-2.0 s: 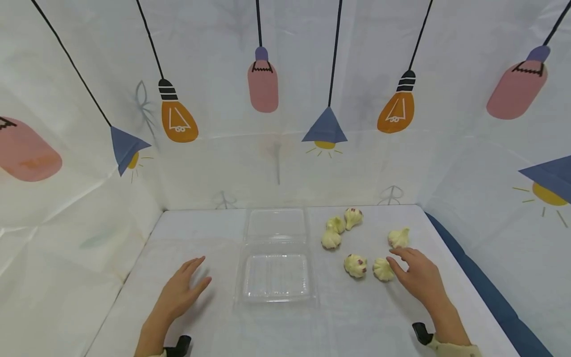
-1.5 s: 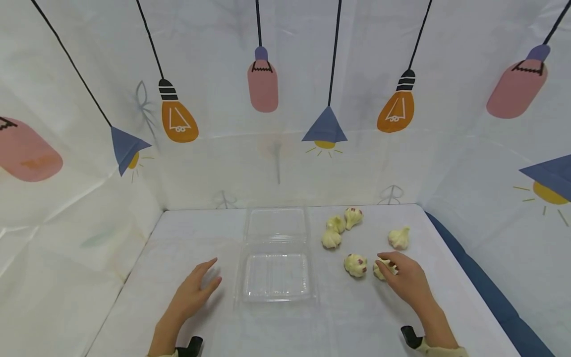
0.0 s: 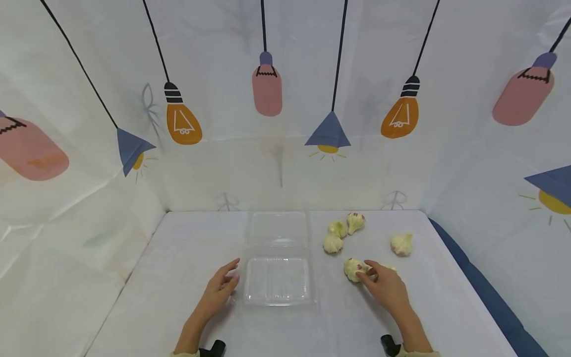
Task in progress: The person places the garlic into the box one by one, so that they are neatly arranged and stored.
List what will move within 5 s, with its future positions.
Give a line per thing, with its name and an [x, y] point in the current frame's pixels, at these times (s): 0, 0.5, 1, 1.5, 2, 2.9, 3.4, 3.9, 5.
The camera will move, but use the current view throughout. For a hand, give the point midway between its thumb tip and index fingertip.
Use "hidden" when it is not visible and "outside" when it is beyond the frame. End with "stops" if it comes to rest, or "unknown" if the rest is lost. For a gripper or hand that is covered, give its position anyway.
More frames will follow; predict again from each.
white garlic bulb: [354, 270] [352, 270] [348, 270] [347, 271] [345, 275] [341, 278] [340, 276] [338, 277] [325, 259]
right hand: [362, 271] [358, 271] [353, 272] [352, 277] [348, 280] [345, 274] [341, 272] [341, 271] [329, 254]

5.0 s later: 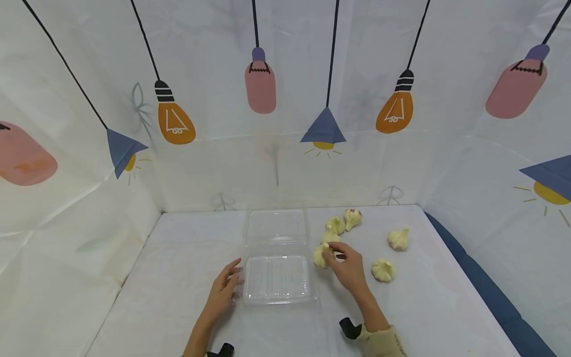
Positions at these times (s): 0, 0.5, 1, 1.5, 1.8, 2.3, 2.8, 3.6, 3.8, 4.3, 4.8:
white garlic bulb: [322, 257] [306, 257] [287, 260] [272, 263] [267, 263] [261, 263] [258, 264] stops
right hand: [326, 252] [308, 252] [288, 256] [270, 259] [265, 259] [259, 259] [258, 258] stops

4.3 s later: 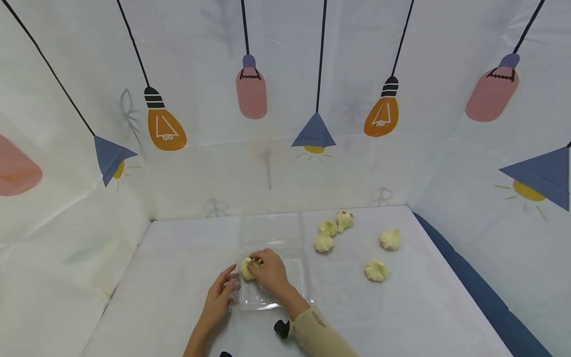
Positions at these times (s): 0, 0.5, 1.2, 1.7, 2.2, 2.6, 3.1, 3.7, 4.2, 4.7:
right hand: [248, 266] [249, 265] [258, 259] [278, 250] [293, 244] [302, 242] [315, 237] [326, 234] stops

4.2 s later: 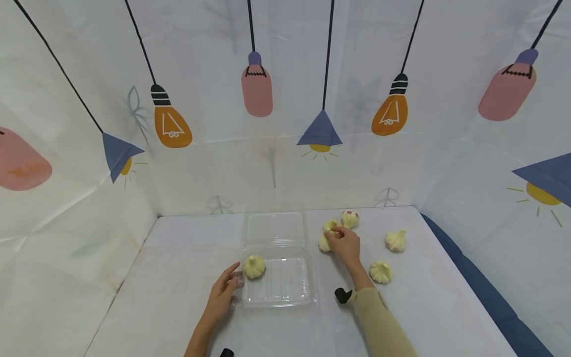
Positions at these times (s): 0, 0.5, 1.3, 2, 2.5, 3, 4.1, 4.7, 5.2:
white garlic bulb: [325, 243] [325, 243] [325, 241] [318, 247] [310, 254] [294, 263] [275, 277] [265, 282] [258, 287]
right hand: [330, 234] [329, 235] [326, 234] [320, 241] [312, 248] [296, 258] [275, 274] [264, 280] [256, 285]

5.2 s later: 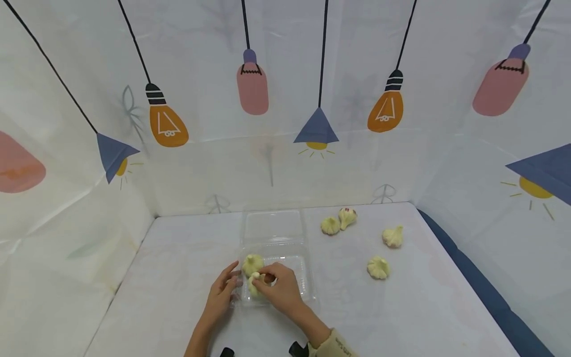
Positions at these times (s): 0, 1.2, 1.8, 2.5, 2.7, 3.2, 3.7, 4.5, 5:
right hand: [254, 283] [250, 287] [249, 289] [248, 291] [249, 291] [248, 290] [250, 288] [279, 272] [309, 267]

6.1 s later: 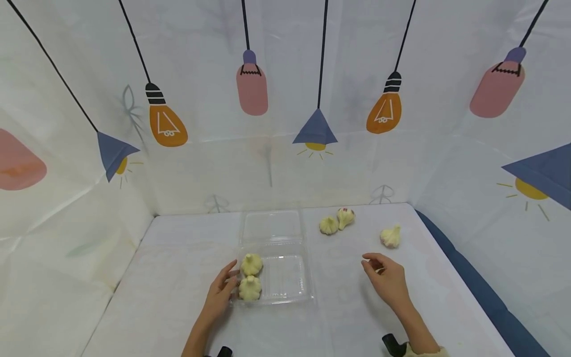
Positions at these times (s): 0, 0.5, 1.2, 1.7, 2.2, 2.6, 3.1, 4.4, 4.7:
white garlic bulb: [376, 268] [376, 268] [374, 267] [374, 267] [373, 266] [366, 268] [352, 270] [313, 261] [302, 261]
right hand: [366, 264] [385, 267] [385, 267] [382, 264] [380, 263] [374, 263] [359, 264] [316, 257] [305, 257]

